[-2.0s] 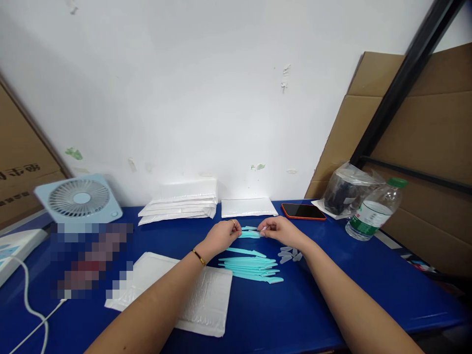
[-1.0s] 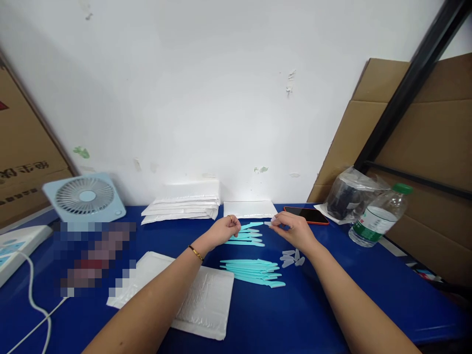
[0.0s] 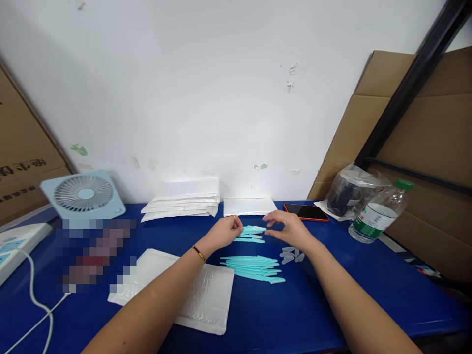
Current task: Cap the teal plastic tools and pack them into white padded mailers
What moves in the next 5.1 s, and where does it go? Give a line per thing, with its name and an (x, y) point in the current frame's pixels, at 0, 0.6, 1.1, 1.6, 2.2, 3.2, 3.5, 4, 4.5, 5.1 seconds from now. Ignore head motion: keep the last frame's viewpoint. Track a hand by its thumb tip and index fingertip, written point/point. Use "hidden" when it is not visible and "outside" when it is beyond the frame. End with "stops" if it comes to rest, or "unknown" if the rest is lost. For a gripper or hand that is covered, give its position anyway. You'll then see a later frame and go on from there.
single teal plastic tool: hidden (254, 252) (253, 224) (247, 232) hidden hidden hidden hidden hidden hidden
left hand: (243, 229)/(241, 231) (247, 253)/(244, 254) (246, 230)/(242, 232) (244, 237)/(243, 234) (247, 249)/(244, 247) (244, 241)/(242, 245) (245, 239)/(243, 242) (248, 252)/(246, 252) (248, 251)/(247, 249) (252, 263)/(250, 259)
right hand: (270, 229)/(268, 224) (289, 231)/(285, 229) (276, 217)/(276, 217) (280, 236)/(279, 234) (285, 243)/(283, 242) (275, 244)/(273, 246) (270, 242)/(268, 242) (285, 251)/(284, 249) (273, 248)/(270, 249) (291, 261)/(287, 256)

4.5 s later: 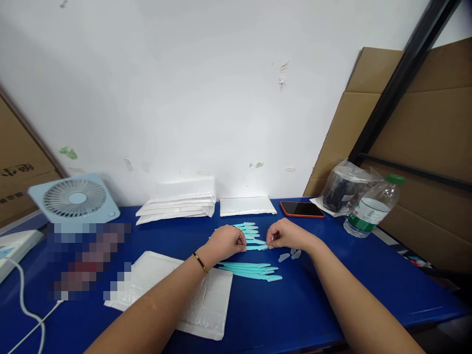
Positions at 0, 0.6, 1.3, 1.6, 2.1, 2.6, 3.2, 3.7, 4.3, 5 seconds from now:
single teal plastic tool: (257, 276) (257, 276) (257, 276) (257, 276) (257, 276) (257, 276) (257, 276) (257, 276) (257, 276) (313, 263)
bunch of teal plastic tools: (248, 232) (248, 232) (248, 232) (248, 232) (248, 232) (248, 232) (248, 232) (248, 232) (248, 232) (254, 242)
single teal plastic tool: hidden (253, 259) (253, 247) (252, 247) hidden hidden hidden hidden hidden hidden
single teal plastic tool: hidden hidden hidden hidden hidden hidden (254, 271) (256, 271) (257, 257) hidden
left hand: (244, 250)/(244, 248) (248, 262)/(246, 258) (246, 249)/(245, 249) (244, 249)/(244, 249) (254, 260)/(252, 255) (241, 255)/(245, 257) (241, 253)/(244, 256) (252, 272)/(251, 263) (248, 257)/(245, 259) (251, 267)/(250, 228)
right hand: (269, 246)/(267, 247) (288, 258)/(283, 253) (268, 246)/(266, 248) (273, 244)/(271, 246) (290, 242)/(288, 239) (288, 258)/(286, 254) (275, 253)/(274, 253) (294, 245)/(292, 240) (276, 261)/(275, 259) (331, 270)/(331, 274)

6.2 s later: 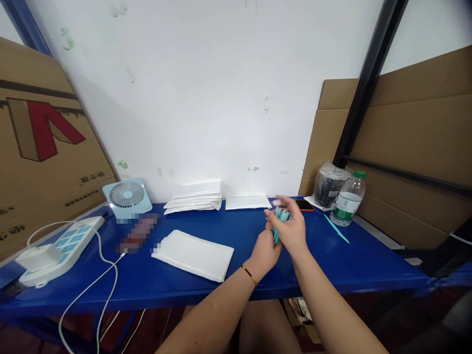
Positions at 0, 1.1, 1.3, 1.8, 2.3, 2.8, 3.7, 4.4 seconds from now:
white padded mailer: (195, 256) (195, 256) (195, 256) (215, 251) (229, 244) (241, 255) (230, 251) (247, 225)
bunch of teal plastic tools: (278, 221) (278, 289) (298, 306) (302, 260) (289, 254) (298, 261) (281, 243) (257, 219)
left hand: (281, 239)/(279, 225) outside/(298, 313) outside/(296, 340) (212, 277)/(217, 268) (191, 259)/(169, 241) (246, 266)/(253, 236) (254, 253)/(256, 237) (254, 240)/(261, 228)
right hand: (270, 215)/(279, 201) (261, 308)/(260, 302) (292, 327)/(295, 323) (284, 248)/(283, 244) (271, 247)/(284, 256) (279, 256)/(294, 265) (270, 229)/(266, 226) (262, 237)/(259, 221)

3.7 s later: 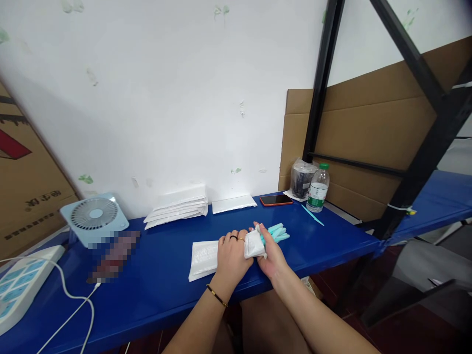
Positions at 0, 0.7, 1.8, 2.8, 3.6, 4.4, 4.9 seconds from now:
white padded mailer: (225, 254) (238, 223) (225, 220) (217, 245) (156, 177) (185, 184) (185, 184)
white padded mailer: (233, 204) (233, 204) (233, 204) (233, 204) (233, 204) (247, 201) (230, 224)
bunch of teal plastic tools: (271, 235) (250, 215) hidden hidden hidden hidden hidden
left hand: (249, 250)/(248, 235) (249, 237)/(252, 224) (235, 219)/(237, 207) (221, 277)/(228, 274) (159, 198)/(161, 197) (219, 222)/(221, 221) (211, 206)/(214, 197)
right hand: (260, 225)/(256, 223) (256, 231)/(251, 217) (242, 198)/(244, 197) (236, 275)/(233, 273) (195, 174)/(198, 181) (251, 195)/(248, 193) (259, 220)/(248, 225)

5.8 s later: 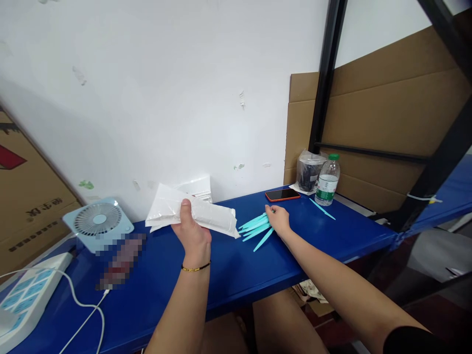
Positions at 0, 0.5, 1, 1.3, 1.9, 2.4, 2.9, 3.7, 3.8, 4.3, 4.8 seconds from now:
white padded mailer: (195, 213) (200, 221) (201, 228) (195, 232) (194, 237) (193, 239) (169, 246) (171, 257) stops
left hand: (188, 201)/(179, 195) (175, 216)/(182, 206) (172, 220)/(181, 212) (166, 227)/(172, 218) (169, 234)/(172, 225) (168, 236)/(170, 228) (156, 245)/(150, 245) (238, 232)/(237, 228) (239, 234)/(237, 233) (230, 225)/(231, 228) (237, 230)/(235, 232)
right hand: (266, 205)/(270, 216) (261, 210)/(262, 216) (234, 235)/(236, 234) (241, 233)/(241, 233) (236, 236)/(237, 238) (232, 235)/(231, 234) (276, 247)/(256, 214) (258, 214)/(258, 215) (258, 216)/(257, 217) (257, 217)/(259, 219) (257, 223)/(259, 221)

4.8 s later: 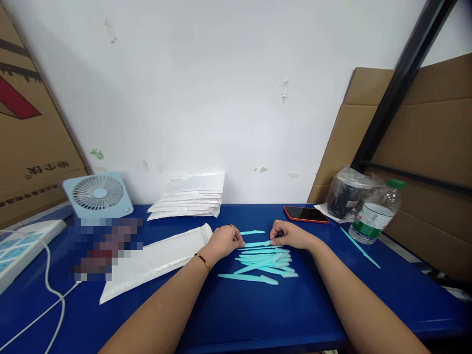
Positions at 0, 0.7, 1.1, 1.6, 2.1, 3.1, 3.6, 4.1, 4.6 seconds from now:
left hand: (245, 245)/(242, 247) (247, 248)/(244, 249) (239, 240)/(237, 238) (235, 243)/(233, 244) (252, 259)/(245, 258) (237, 237)/(236, 239) (248, 250)/(243, 253) (252, 260)/(247, 256) (247, 254)/(242, 248)
right hand: (272, 244)/(273, 241) (277, 249)/(279, 245) (288, 242)/(288, 238) (284, 241)/(288, 239) (278, 253)/(279, 249) (284, 239)/(287, 235) (276, 253)/(278, 249) (288, 266)/(288, 260) (285, 255)/(285, 249)

